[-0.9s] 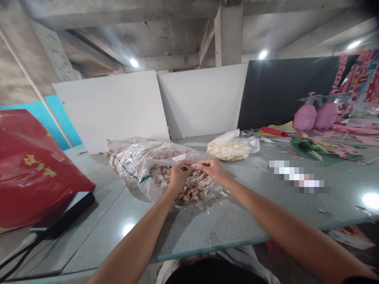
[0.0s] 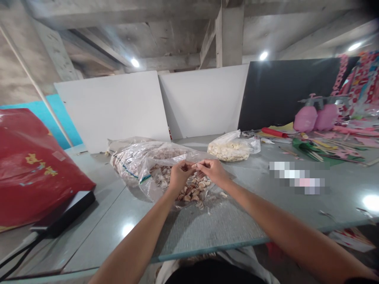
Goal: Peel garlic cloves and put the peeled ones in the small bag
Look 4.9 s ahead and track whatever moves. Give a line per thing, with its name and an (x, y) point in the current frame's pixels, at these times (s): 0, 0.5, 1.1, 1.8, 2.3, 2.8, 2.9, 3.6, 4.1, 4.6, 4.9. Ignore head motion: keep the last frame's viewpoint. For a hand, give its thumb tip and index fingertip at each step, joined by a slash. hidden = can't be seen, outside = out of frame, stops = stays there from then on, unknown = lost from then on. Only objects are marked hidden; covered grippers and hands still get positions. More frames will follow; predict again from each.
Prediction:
right hand: (198, 165)/(195, 167) (198, 163)/(197, 166) (197, 166)/(196, 168) (198, 166)/(199, 170) (199, 168)/(202, 171) (200, 164)/(200, 167) (200, 163)/(200, 166) (199, 163)/(195, 165) (199, 166)/(196, 169) (199, 165)/(197, 165) (198, 164)/(199, 166)

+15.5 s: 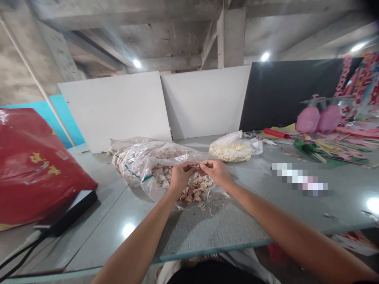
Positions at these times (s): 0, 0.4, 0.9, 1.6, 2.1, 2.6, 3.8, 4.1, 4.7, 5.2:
left hand: (198, 168)/(198, 163) (198, 169)/(199, 164) (198, 169)/(199, 164) (198, 168)/(199, 162) (199, 168)/(200, 163) (196, 163)/(195, 158) (197, 167)/(197, 162) (199, 167)/(197, 163) (194, 162)/(194, 157) (199, 166)/(199, 164)

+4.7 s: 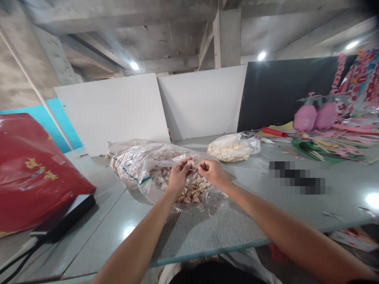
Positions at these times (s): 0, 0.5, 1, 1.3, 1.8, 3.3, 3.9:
left hand: (191, 163)/(192, 158) (197, 167)/(197, 165) (196, 168)/(195, 166) (196, 168)/(194, 167) (197, 167)/(194, 166) (197, 169)/(193, 168) (195, 167)/(192, 165)
right hand: (200, 169)/(198, 171) (199, 164)/(196, 163) (199, 166)/(195, 167) (199, 168)/(195, 168) (200, 167)/(195, 166) (199, 168)/(197, 173) (198, 166)/(195, 169)

